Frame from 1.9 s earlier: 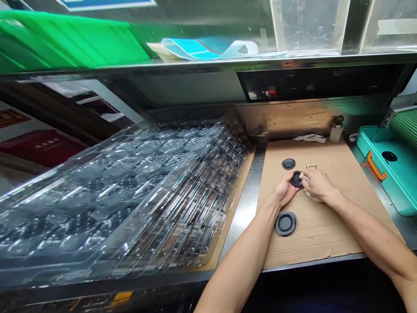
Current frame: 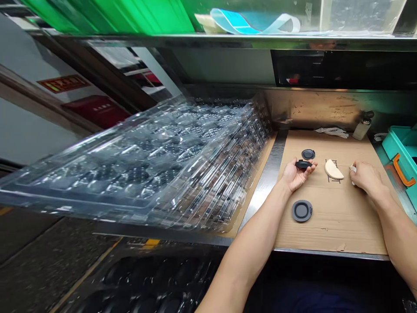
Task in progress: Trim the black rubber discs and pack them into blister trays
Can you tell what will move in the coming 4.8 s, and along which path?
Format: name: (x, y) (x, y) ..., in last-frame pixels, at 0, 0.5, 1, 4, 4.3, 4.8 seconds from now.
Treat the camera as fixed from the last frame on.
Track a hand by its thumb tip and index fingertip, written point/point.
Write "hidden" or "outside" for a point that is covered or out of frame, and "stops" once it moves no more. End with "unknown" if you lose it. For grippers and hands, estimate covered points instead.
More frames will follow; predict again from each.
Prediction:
black rubber disc: (303, 164) (312, 166) (315, 168) hidden hidden hidden
black rubber disc: hidden hidden hidden (409, 169) (335, 163) (314, 163)
beige half-round sponge: (333, 170) (333, 170) (333, 170) hidden hidden (320, 165)
small white cloth: (353, 170) (342, 163) (330, 171) (361, 184) stops
left hand: (295, 158)/(313, 158) (324, 175)/(314, 153) (329, 178)/(318, 160) (413, 166)/outside (342, 158)/(336, 157) (313, 158)/(318, 160)
right hand: (354, 170)/(354, 169) (343, 166)/(338, 162) (328, 173)/(324, 169) (322, 181)/(314, 174) (326, 179)/(325, 176) (320, 175)/(318, 166)

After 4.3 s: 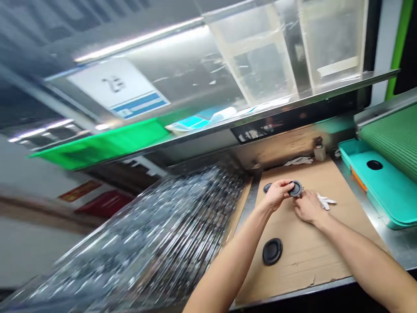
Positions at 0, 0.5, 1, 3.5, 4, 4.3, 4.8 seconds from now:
black rubber disc: (295, 189) (280, 195) (286, 194) (275, 190) (281, 190) (281, 189) (282, 196)
beige half-round sponge: hidden (265, 202) (255, 204) (257, 216) stops
small white cloth: (325, 202) (325, 202) hidden hidden hidden hidden (282, 202)
left hand: (297, 183)/(296, 183) (278, 190)/(283, 190) (281, 184)/(289, 183) (268, 186)/(278, 184) (273, 184)/(284, 184) (274, 184)/(281, 180) (278, 190)/(284, 191)
right hand: (297, 205)/(297, 202) (287, 204)/(285, 196) (284, 200)/(284, 189) unknown

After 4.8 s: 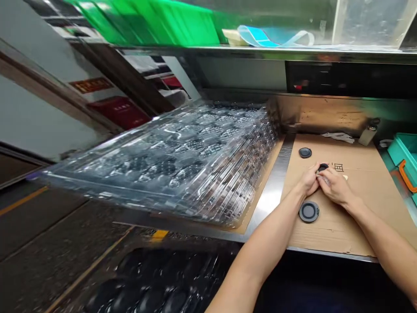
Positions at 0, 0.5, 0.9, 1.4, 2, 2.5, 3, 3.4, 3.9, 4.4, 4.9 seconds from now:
black rubber disc: (323, 169) (319, 172) (320, 174) (318, 172) (323, 177) (325, 183) (325, 183) (319, 177) (319, 176) (323, 180) (320, 175)
small white cloth: (319, 174) (327, 173) (333, 173) (345, 164) (342, 173) (344, 176) (347, 171) (350, 166) (338, 173) (340, 174) (342, 174)
left hand: (320, 162)/(327, 164) (318, 164)/(327, 165) (317, 165)/(326, 166) (315, 163)/(325, 164) (319, 161)/(332, 176) (327, 166)/(330, 187) (327, 167)/(330, 186) (321, 164)/(328, 176) (318, 161)/(324, 173) (321, 161)/(326, 179) (313, 160)/(319, 176)
right hand: (320, 177)/(317, 176) (322, 177)/(319, 176) (325, 178)/(324, 179) (339, 166)/(337, 161) (329, 172)/(326, 171) (330, 175)/(326, 177) (330, 176)/(327, 178) (335, 167)/(333, 167) (324, 178)/(321, 179) (325, 172)/(323, 175) (322, 177)/(320, 180)

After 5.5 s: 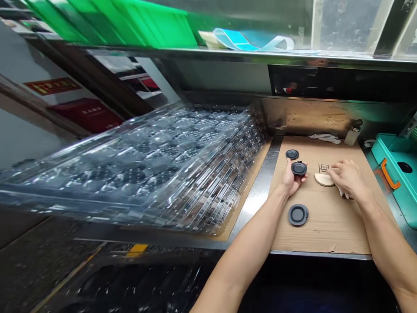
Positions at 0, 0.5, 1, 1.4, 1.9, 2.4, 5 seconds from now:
black rubber disc: (298, 168) (305, 170) (306, 172) (305, 172) (296, 164) (303, 169) hidden
beige half-round sponge: (323, 179) (303, 175) (304, 176) (316, 166) (337, 165) (337, 167) hidden
left hand: (288, 158)/(306, 164) (300, 162)/(309, 163) (301, 165)/(309, 166) (300, 164)/(309, 165) (290, 156)/(304, 159) (312, 175)/(299, 152) outside
right hand: (327, 172)/(330, 171) (305, 180)/(302, 174) (307, 179)/(305, 174) (313, 173)/(313, 168) (332, 167)/(337, 164) (332, 167)/(337, 164) (331, 170)/(331, 166)

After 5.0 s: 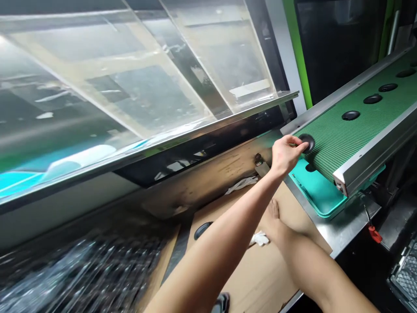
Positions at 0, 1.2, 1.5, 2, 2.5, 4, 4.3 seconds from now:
black rubber disc: (306, 143) (223, 231) (223, 232) (218, 236) (222, 236) (216, 238) (222, 239)
beige half-round sponge: hidden (184, 239) (180, 262) (176, 262) (188, 252) hidden (212, 238)
small white cloth: (259, 238) (259, 238) (259, 238) (259, 238) (259, 238) (222, 231) (221, 231)
left hand: (304, 145)/(298, 144) (217, 229)/(222, 222) (216, 230)/(220, 224) (212, 231)/(216, 227) (214, 232)/(219, 228) (206, 232)/(218, 225) (217, 232)/(224, 225)
right hand: (252, 212)/(253, 206) (220, 236)/(224, 225) (222, 239)/(223, 229) (224, 245)/(222, 239) (226, 242)/(226, 236) (230, 231)/(234, 229) (229, 229)/(231, 227)

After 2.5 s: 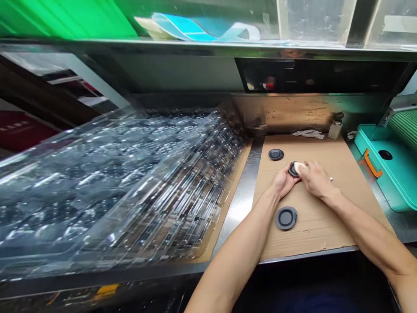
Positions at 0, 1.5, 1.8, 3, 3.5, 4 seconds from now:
black rubber disc: (295, 170) (292, 168) (299, 172) (293, 168) (299, 176) (301, 178)
beige half-round sponge: (300, 167) hidden (325, 168) stops
small white cloth: (331, 178) (307, 166) (304, 166) (317, 162) (308, 172) hidden
left hand: (289, 162)/(297, 162) (287, 160)/(297, 160) (298, 164)/(304, 163) (287, 160)/(299, 161) (296, 161)/(305, 179) (297, 161)/(304, 180)
right hand: (300, 176)/(297, 171) (307, 170)/(307, 170) (304, 168)/(303, 167) (318, 162)/(314, 159) (303, 169)/(300, 168) (303, 169)/(302, 169)

